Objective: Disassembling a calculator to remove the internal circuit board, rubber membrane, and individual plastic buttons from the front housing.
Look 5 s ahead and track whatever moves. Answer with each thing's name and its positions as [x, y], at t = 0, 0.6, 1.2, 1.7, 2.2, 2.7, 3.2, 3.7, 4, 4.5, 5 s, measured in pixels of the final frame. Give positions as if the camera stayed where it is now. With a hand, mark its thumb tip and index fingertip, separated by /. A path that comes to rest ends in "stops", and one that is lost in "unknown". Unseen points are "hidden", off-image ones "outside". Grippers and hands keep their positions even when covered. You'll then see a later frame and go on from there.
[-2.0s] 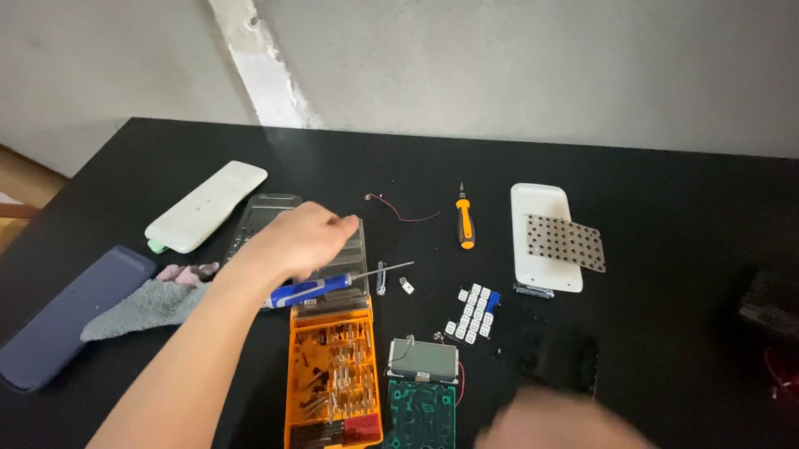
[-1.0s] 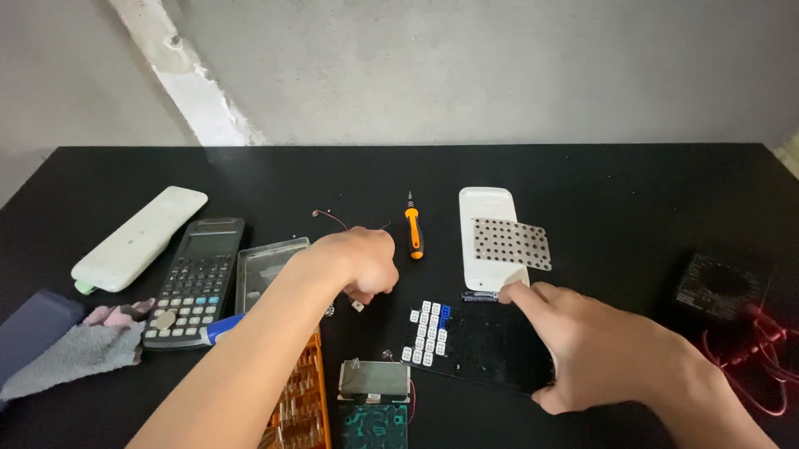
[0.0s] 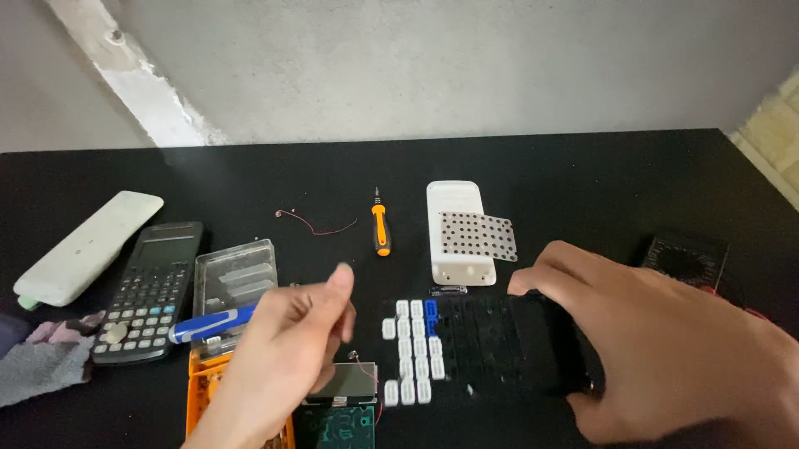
black calculator front housing: [484, 349] [476, 373] [465, 379] [465, 368] [492, 320] [489, 320] [481, 331] [469, 330] [482, 298] [478, 302] [475, 354]
white and blue calculator buttons: [415, 350] [402, 382] [410, 388] [410, 356] [448, 319] [442, 324] [429, 327] [414, 323] [424, 305] [414, 307] [406, 367]
left hand: [347, 267]/[346, 346] [389, 321]/[366, 396] [386, 346]/[365, 361] [435, 394]/[431, 377] unknown
right hand: [561, 406]/[511, 292] [559, 420]/[500, 300] [480, 438]/[444, 301] [485, 424]/[452, 305] [517, 369]/[488, 265] [519, 370]/[487, 265] [501, 385]/[467, 276] [486, 372]/[467, 280] [501, 369]/[490, 302] [493, 377]/[520, 335] [508, 414]/[520, 353]

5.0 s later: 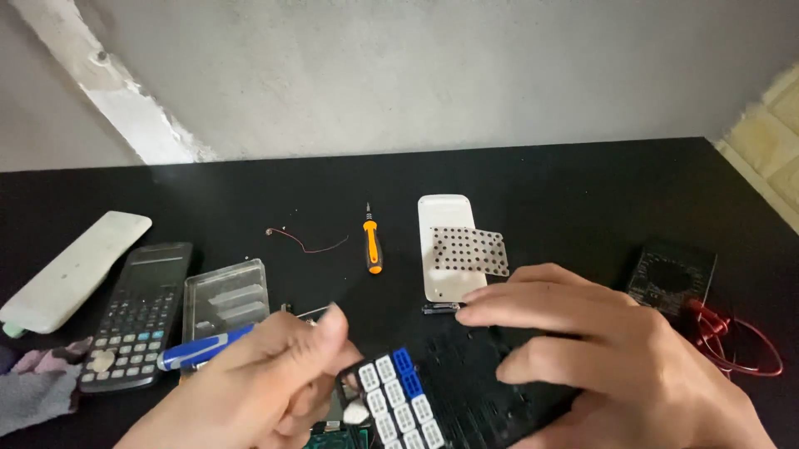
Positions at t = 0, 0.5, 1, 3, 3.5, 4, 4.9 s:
black calculator front housing: [468, 387] [460, 389] [469, 372] [530, 359] stops
white and blue calculator buttons: [399, 402] [411, 404] [413, 393] [479, 357] stops
left hand: [351, 306]/[299, 395] [381, 402]/[376, 440] [381, 378]/[366, 364] unknown
right hand: outside/[514, 383] outside/[504, 379] [498, 439]/[514, 372] [464, 436]/[396, 427] outside [431, 368]/[410, 358] [448, 349]/[386, 328]

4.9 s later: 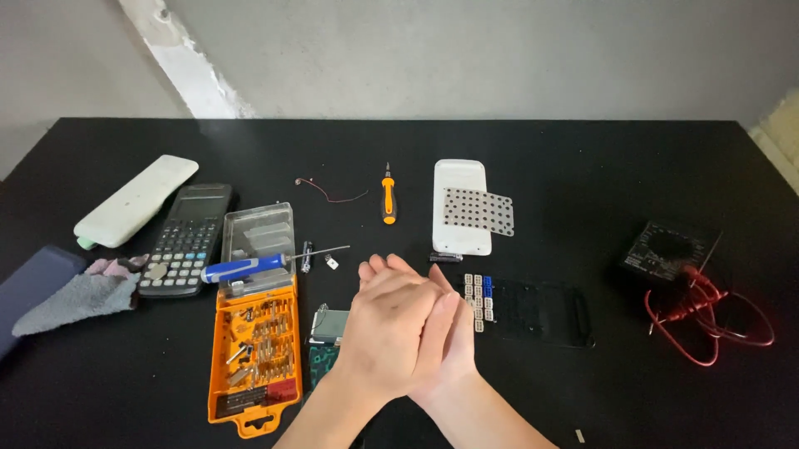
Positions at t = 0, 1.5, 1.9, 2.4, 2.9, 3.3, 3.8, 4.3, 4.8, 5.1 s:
single white calculator button: [331, 262] [331, 262] [331, 262] [331, 262] [331, 262] [331, 262] [331, 262] [329, 264] [314, 215] [286, 212]
left hand: [449, 300]/[443, 313] [376, 228]/[407, 225] [381, 221]/[410, 220] [370, 221]/[409, 205] [368, 203]/[363, 233] [260, 172]/[235, 209] [281, 210]/[255, 225] [260, 198]/[270, 215] [289, 210]/[309, 204] [308, 223]/[325, 202]
right hand: [442, 280]/[389, 255] [360, 199]/[369, 251] [361, 198]/[350, 230] [440, 192]/[367, 202] [639, 138]/[547, 109] [627, 121]/[545, 139] [525, 144]/[496, 177] [325, 271]/[324, 265] [314, 221]/[303, 207] [302, 234]/[281, 207]

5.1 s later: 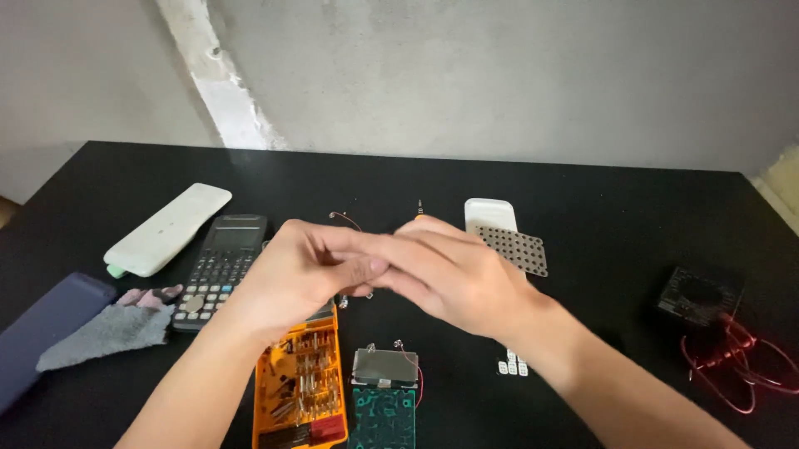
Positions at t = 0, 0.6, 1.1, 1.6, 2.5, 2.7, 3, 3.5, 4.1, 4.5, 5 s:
black calculator front housing: [564, 354] [564, 354] [533, 358] stops
white and blue calculator buttons: [514, 363] [514, 363] [489, 348] [472, 320] stops
dark AAA battery: [484, 298] [484, 298] [484, 298] [483, 297] [477, 345] [483, 356] [479, 364] [480, 340] [482, 351] [509, 320] [488, 290]
single white calculator button: [344, 250] [285, 246] stops
small metal battery contact: [371, 347] [371, 347] [371, 347] [371, 347] [438, 357] [442, 361] [449, 367] [479, 354] [490, 320] [473, 312] [285, 245]
left hand: [380, 262]/[392, 241] [352, 297]/[373, 285] [326, 313]/[378, 303] [378, 311]/[388, 304] [441, 358]/[443, 343] [455, 365]/[440, 342] [447, 378]/[454, 332] [460, 349]/[462, 333] [444, 321]/[488, 306] [469, 314]/[473, 306] [272, 258]/[280, 253]
right hand: [380, 274]/[368, 248] [600, 412]/[565, 311] [554, 400]/[525, 321] [488, 305]/[481, 295] [487, 381]/[463, 321] [484, 384]/[466, 337] [480, 388]/[464, 351] [475, 369]/[481, 336] [466, 331]/[458, 344] [461, 302]/[487, 329] [476, 304]/[480, 287]

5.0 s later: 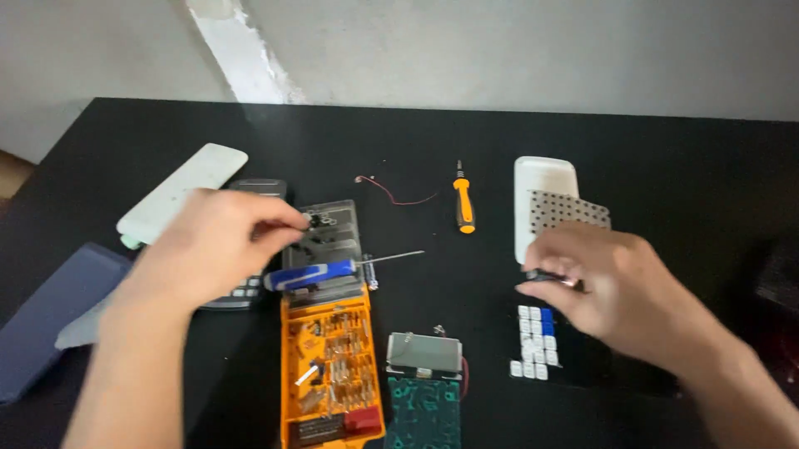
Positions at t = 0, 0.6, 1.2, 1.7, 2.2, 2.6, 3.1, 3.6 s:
black calculator front housing: [593, 349] [593, 349] [575, 352] [635, 370] [619, 350] [638, 352] [558, 274] [429, 204]
left hand: [293, 238]/[301, 231] [522, 401]/[532, 306] [513, 403]/[535, 302] [563, 363]/[576, 333] [538, 300]/[542, 304] [544, 323]/[557, 312] [456, 267]/[466, 263] [382, 240]/[383, 223]
right hand: [532, 293]/[538, 274] [637, 433]/[614, 296] [622, 402]/[612, 317] [664, 385]/[636, 361] [640, 294]/[656, 337] [670, 287]/[677, 337] [680, 258]/[644, 266] [578, 239]/[564, 228]

